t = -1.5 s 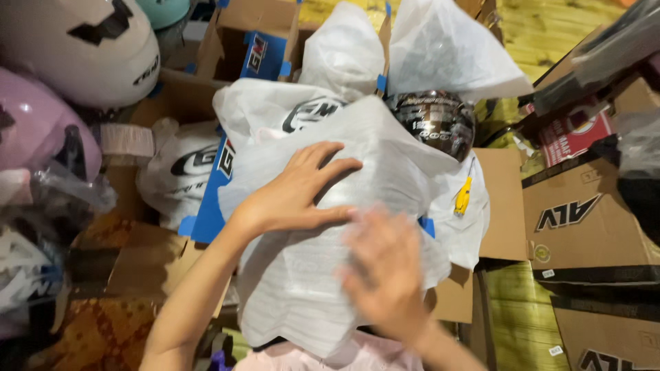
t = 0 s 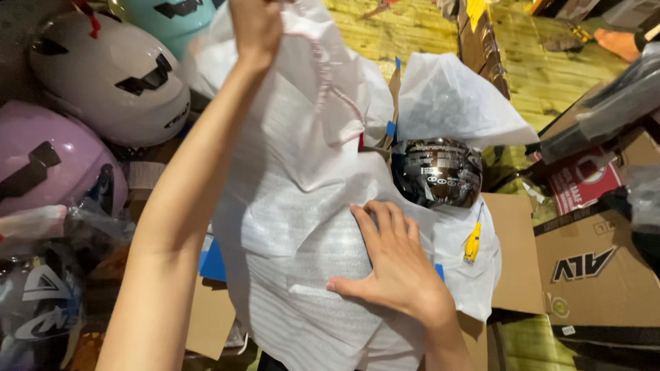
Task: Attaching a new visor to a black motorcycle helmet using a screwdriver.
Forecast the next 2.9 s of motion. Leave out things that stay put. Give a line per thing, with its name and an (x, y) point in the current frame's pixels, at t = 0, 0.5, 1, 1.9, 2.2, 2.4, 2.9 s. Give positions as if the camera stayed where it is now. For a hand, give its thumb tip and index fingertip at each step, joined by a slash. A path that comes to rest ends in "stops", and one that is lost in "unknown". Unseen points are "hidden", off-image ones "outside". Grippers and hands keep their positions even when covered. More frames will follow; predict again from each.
white drawstring helmet bag with black logo: hidden (341, 59) (364, 137) (368, 186) (368, 201) (373, 211) (357, 217)
helmet wrapped in white foam sheet: (320, 263) (332, 280) (302, 340) stops
right hand: (331, 293)/(355, 214) (332, 294)/(361, 217) (394, 219)/(426, 200) (415, 293)/(410, 291) (390, 343)/(394, 335) (379, 355)/(383, 353) (386, 351)/(389, 353)

